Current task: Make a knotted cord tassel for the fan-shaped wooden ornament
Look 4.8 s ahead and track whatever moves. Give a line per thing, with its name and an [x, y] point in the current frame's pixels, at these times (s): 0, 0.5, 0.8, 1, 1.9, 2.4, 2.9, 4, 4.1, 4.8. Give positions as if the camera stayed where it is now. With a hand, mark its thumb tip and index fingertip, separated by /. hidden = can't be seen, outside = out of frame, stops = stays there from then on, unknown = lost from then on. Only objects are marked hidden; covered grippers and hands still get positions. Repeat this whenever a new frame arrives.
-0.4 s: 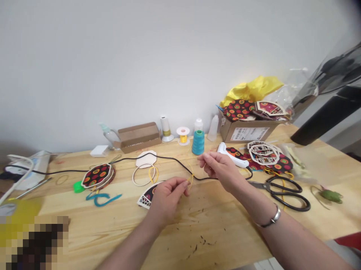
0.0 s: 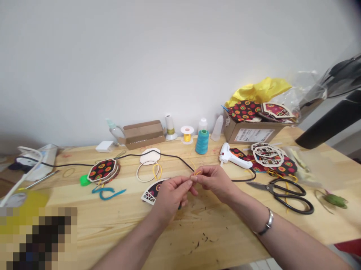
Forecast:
yellow cord with teal tassel: [195, 175] [205, 203] [193, 184] [193, 180] [194, 177] [196, 176] [195, 176] [194, 176] [194, 176] [193, 179]
left hand: [194, 179]/[197, 183] [179, 171]/[180, 164] [191, 177]/[199, 181] [193, 180]/[199, 179] [193, 180]/[198, 184] [195, 181]/[196, 186] [195, 181]/[197, 185] [195, 179]/[196, 185] [194, 179]/[196, 185] [194, 179]/[196, 188]
right hand: [190, 177]/[193, 180] [199, 197]/[200, 196] [193, 178]/[198, 183] [193, 176]/[200, 180] [191, 176]/[194, 180] [194, 174]/[197, 178] stops

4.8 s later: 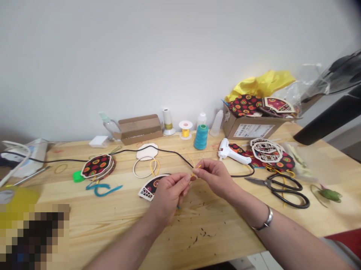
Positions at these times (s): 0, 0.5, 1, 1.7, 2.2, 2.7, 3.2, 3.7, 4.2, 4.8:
black scissors: [278, 187] [278, 187] [278, 187] [274, 188] [272, 202] [242, 195] [216, 199] [215, 197] [217, 196] [253, 194]
yellow cord with teal tassel: [192, 175] [185, 173] [184, 170] [185, 172] [186, 172] [186, 172] [191, 174] stops
left hand: [193, 175]/[195, 184] [185, 171]/[187, 174] [183, 171]/[186, 173] [185, 172]/[189, 173] [186, 172]/[190, 173] [185, 171]/[189, 173] [190, 176]/[195, 177] [192, 178]/[198, 175] [192, 177]/[199, 175] [189, 175]/[192, 178]
right hand: [192, 170]/[197, 176] [208, 154]/[206, 158] [263, 170]/[260, 174] [299, 201]/[281, 183] [270, 225]/[257, 211] [237, 216]/[227, 190] [212, 210]/[218, 202] [211, 203]/[217, 204] [211, 205]/[218, 207] [242, 200]/[252, 201]

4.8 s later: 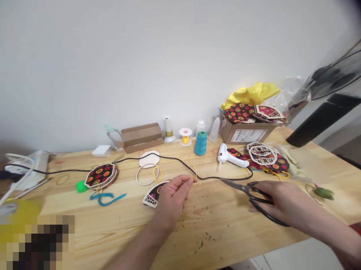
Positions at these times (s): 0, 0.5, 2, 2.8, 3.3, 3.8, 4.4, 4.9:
black scissors: [253, 195] [276, 195] stops
yellow cord with teal tassel: [193, 178] [195, 179] [189, 176] [198, 189] [163, 161] [129, 207] [155, 201] [171, 189]
fan-shaped wooden ornament: [153, 194] [153, 194] [153, 194] [153, 194] [153, 194] [161, 195] [175, 194] [189, 186]
left hand: [192, 179]/[195, 182] [193, 180]/[196, 183] [187, 176]/[189, 183] [198, 190]/[200, 197] [165, 166]/[166, 167] [134, 211]/[134, 206] [158, 201]/[159, 198] [175, 187]/[176, 187]
right hand: [243, 202]/[253, 202] [240, 177]/[235, 177] [196, 176]/[195, 181] [169, 123]/[165, 116] [195, 178]/[191, 181] [173, 203]/[170, 174] [184, 197]/[180, 174] [198, 190]/[196, 171]

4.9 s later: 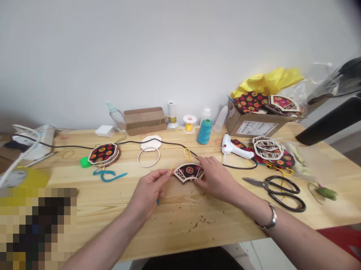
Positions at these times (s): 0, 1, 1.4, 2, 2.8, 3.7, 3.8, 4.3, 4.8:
yellow cord with teal tassel: [171, 173] [175, 161] [176, 163] [176, 163] [181, 168] [180, 170] [180, 169] [178, 166] [181, 167]
left hand: [174, 171]/[176, 171] [176, 162]/[177, 163] [178, 164]/[178, 166] [178, 165]/[179, 166] [181, 171]/[183, 172] [179, 171]/[182, 172] [179, 171]/[182, 172] [177, 168]/[179, 168] [182, 170]/[183, 172]
right hand: [197, 177]/[197, 159] [200, 183]/[199, 160] [200, 180]/[199, 160] [200, 180]/[198, 158] [200, 177]/[195, 163] [199, 178]/[195, 163] [199, 178]/[195, 162] [198, 181]/[195, 161] [200, 169]/[196, 165]

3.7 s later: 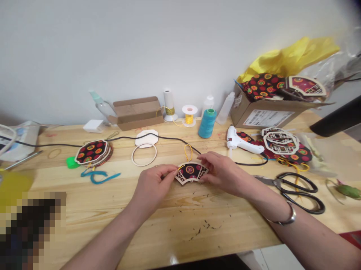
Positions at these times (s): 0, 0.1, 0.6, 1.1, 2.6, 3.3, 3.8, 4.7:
yellow cord with teal tassel: [179, 169] [179, 168] [177, 164] [180, 166] [194, 180] [197, 185] [192, 179] [181, 177]
left hand: [178, 171]/[181, 170] [177, 171]/[181, 171] [175, 167]/[178, 167] [181, 171]/[183, 172] [192, 182]/[194, 180] [196, 188]/[199, 186] [192, 182]/[194, 185] [182, 177]/[188, 177]
right hand: [201, 177]/[196, 160] [201, 177]/[196, 160] [200, 182]/[196, 158] [202, 168]/[198, 163] [197, 178]/[196, 181] [195, 180]/[201, 184] [196, 178]/[200, 186] [205, 163]/[204, 168]

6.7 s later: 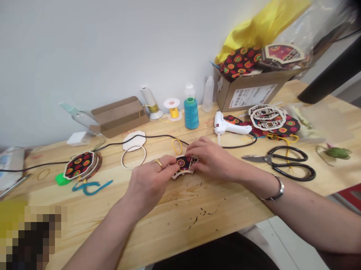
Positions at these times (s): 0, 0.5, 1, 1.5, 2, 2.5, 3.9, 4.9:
yellow cord with teal tassel: [161, 164] [163, 166] [163, 166] [163, 167] [164, 166] [165, 165] [168, 167] [171, 170]
left hand: [167, 169]/[180, 168] [168, 170]/[180, 170] [171, 170]/[180, 169] [172, 170]/[180, 169] [175, 170]/[182, 170] [174, 170]/[181, 169] [178, 174]/[183, 170] [182, 176]/[184, 173]
right hand: [191, 166]/[185, 161] [192, 161]/[186, 159] [191, 161]/[186, 159] [191, 162]/[186, 159] [192, 162]/[186, 160] [191, 164]/[186, 162] [190, 171]/[186, 174] [190, 169]/[187, 169]

